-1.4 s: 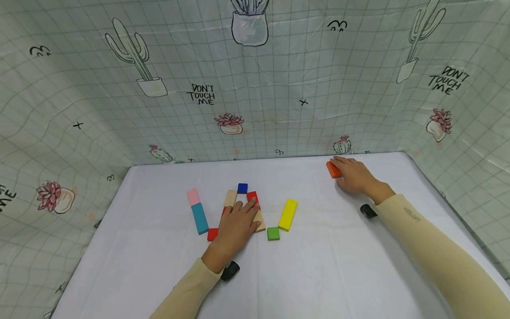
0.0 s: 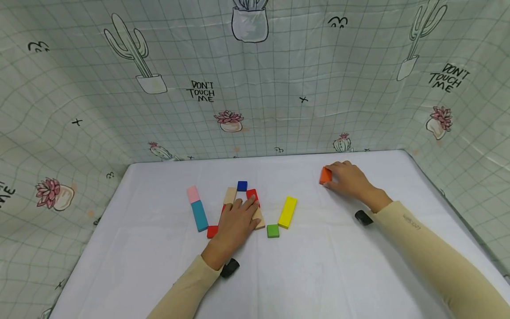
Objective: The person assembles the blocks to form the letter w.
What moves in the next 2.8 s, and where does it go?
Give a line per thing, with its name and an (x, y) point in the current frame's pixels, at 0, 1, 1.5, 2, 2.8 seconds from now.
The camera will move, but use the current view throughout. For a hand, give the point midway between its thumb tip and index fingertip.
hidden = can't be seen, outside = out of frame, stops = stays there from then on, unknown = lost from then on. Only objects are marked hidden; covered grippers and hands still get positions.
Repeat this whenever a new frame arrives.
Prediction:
orange rectangular block: (325, 176) (302, 187) (297, 189) stops
right hand: (326, 176) (302, 188) (299, 188) (297, 189) (308, 188)

